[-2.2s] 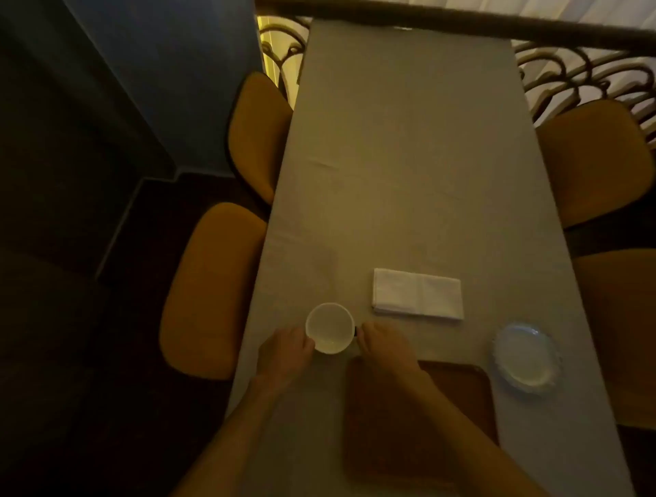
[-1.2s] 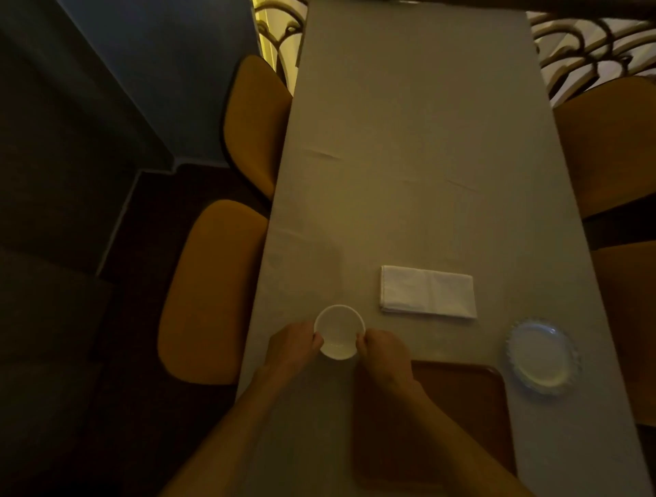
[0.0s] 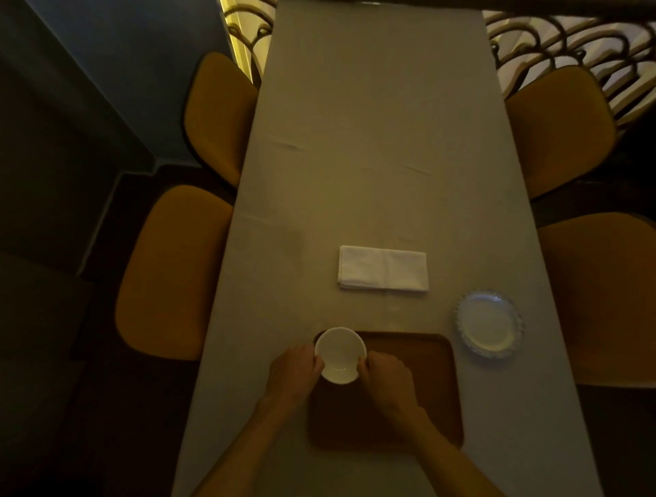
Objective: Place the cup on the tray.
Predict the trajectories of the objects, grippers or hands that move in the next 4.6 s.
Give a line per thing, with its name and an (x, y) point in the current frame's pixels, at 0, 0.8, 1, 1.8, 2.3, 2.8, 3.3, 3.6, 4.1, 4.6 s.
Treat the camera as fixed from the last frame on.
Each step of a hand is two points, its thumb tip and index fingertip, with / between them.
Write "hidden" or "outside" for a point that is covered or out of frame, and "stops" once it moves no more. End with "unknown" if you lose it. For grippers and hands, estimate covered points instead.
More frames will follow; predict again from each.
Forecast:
left hand: (318, 353)/(315, 359) (313, 347)/(311, 358) (313, 346)/(311, 355) (308, 345)/(307, 354) (307, 347)/(305, 356) (304, 346)/(302, 358) (300, 357)/(298, 369) (322, 390)/(319, 401) (355, 413)/(351, 421) (412, 376)/(411, 389)
right hand: (359, 358)/(363, 373) (353, 350)/(359, 365) (352, 349)/(360, 366) (362, 351)/(359, 349) (351, 355)/(354, 373) (356, 355)/(358, 372) (389, 358)/(396, 374) (395, 392)/(399, 404) (428, 425)/(431, 434) (494, 401)/(506, 414)

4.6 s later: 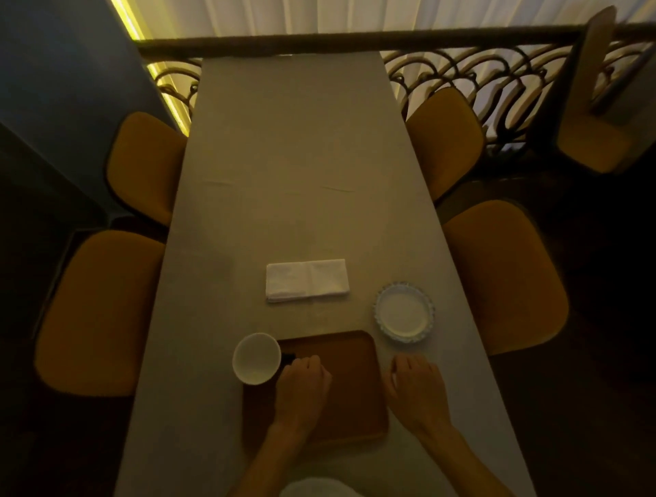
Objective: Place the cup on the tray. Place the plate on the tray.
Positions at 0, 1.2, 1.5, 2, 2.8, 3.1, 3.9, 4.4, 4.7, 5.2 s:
small white plate with patterned rim: (404, 313) (404, 313) (403, 311) (404, 310) (361, 343) (349, 354) (344, 362) (348, 360) stops
left hand: (321, 368)/(319, 380) (369, 318)/(364, 326) (375, 313)/(370, 319) (373, 305)/(372, 314) (326, 346)/(329, 361) (316, 357)/(317, 371) (311, 367)/(311, 379) (314, 365)/(314, 377) (316, 363)/(316, 376) (308, 359)/(307, 372)
right hand: (392, 377)/(399, 385) (435, 319)/(435, 331) (434, 321)/(432, 330) (436, 318)/(436, 328) (394, 347)/(397, 358) (382, 355)/(385, 366) (377, 363)/(380, 373) (380, 360)/(386, 373) (380, 359)/(387, 373) (392, 356)/(398, 371)

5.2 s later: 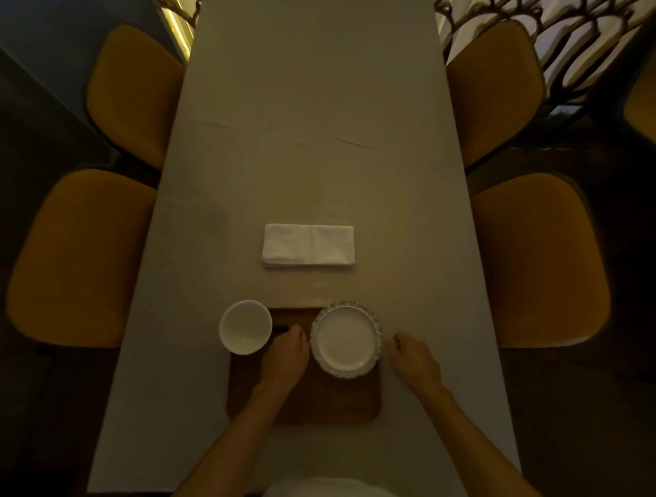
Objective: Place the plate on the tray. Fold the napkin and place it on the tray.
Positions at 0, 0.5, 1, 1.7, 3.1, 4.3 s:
left hand: (301, 334)/(298, 347) (288, 336)/(287, 346) (273, 396)/(268, 404) (248, 386)/(244, 389) (286, 254)/(283, 261) (284, 257)/(281, 238)
right hand: (393, 340)/(398, 357) (395, 338)/(400, 352) (351, 389)/(359, 391) (301, 390)/(313, 393) (347, 254)/(359, 260) (352, 251)/(358, 253)

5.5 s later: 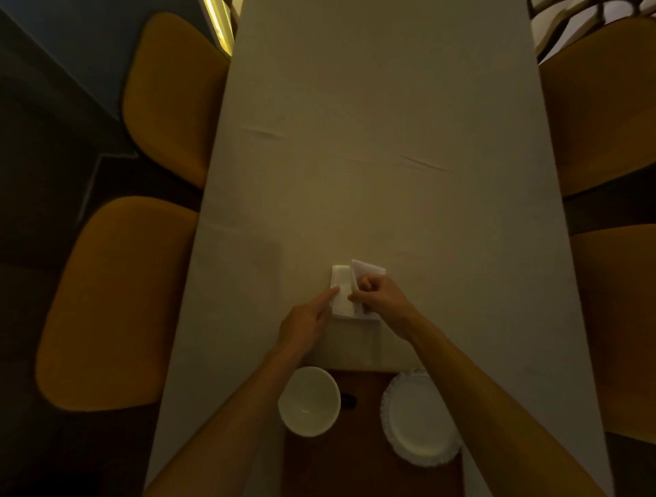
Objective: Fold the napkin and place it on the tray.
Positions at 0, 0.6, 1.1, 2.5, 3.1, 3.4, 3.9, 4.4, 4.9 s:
white cloth napkin: (354, 290) (360, 293) (358, 291) (357, 292) (365, 306) (364, 326) (359, 388) (357, 469) outside
left hand: (329, 305)/(337, 285) (335, 294)/(332, 269) (345, 296)/(338, 268) (342, 287)/(333, 297) (347, 307)/(341, 314) (345, 323)/(339, 327) (337, 387)/(324, 372) (331, 470)/(330, 457) outside
right hand: (351, 299)/(372, 292) (381, 287)/(378, 284) (373, 302)/(374, 271) (374, 297)/(384, 304) (387, 311)/(399, 325) (387, 328)/(395, 344) (388, 393)/(395, 412) (385, 477)/(392, 481) outside

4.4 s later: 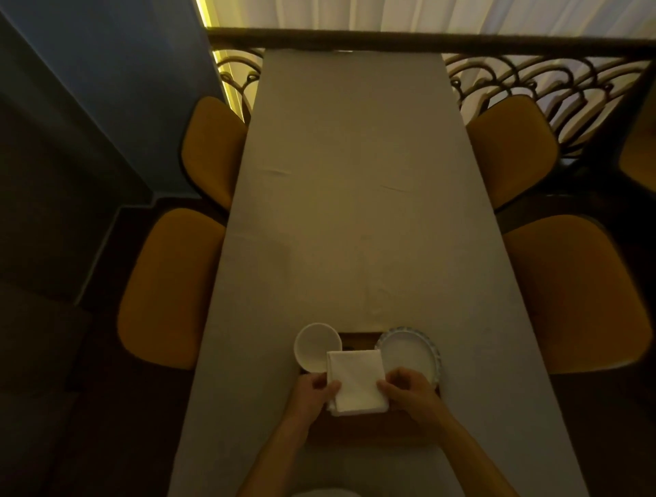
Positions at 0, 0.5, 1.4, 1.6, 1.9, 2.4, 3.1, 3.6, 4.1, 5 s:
white cloth napkin: (357, 382) (357, 423) (353, 408) (354, 411) (360, 412) (361, 413) (355, 413) stops
left hand: (337, 386)/(336, 383) (339, 425)/(335, 426) (335, 409)/(326, 409) (334, 414)/(325, 418) (339, 416)/(333, 420) (346, 436)/(330, 430) (342, 425)/(334, 392) (344, 432)/(335, 384) (342, 429)/(336, 381) (310, 395)/(314, 392)
right hand: (378, 385)/(383, 389) (377, 429)/(374, 426) (376, 412)/(382, 412) (377, 415)/(382, 415) (383, 416)/(388, 418) (382, 435)/(389, 435) (373, 430)/(370, 406) (369, 427)/(376, 380) (370, 428)/(374, 381) (381, 413)/(378, 415)

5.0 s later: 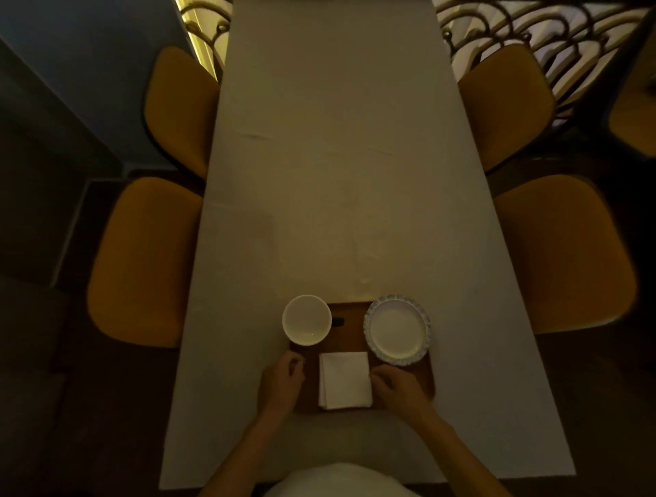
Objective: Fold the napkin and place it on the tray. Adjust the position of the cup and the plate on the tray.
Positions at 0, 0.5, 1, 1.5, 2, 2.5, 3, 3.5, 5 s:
left hand: (301, 366)/(304, 363) (281, 315)/(276, 324) (285, 311)/(283, 317) (286, 312)/(282, 317) (286, 311)/(279, 320) (285, 323)/(284, 332) (287, 322)/(284, 334) (283, 315)/(282, 327) (283, 319)/(282, 327)
right hand: (373, 380)/(369, 382) (330, 334)/(337, 352) (319, 336)/(320, 357) (318, 337)/(321, 356) (324, 303)/(336, 312) (327, 312)/(336, 325) (326, 317)/(333, 318) (329, 324)/(336, 336) (326, 315)/(334, 331)

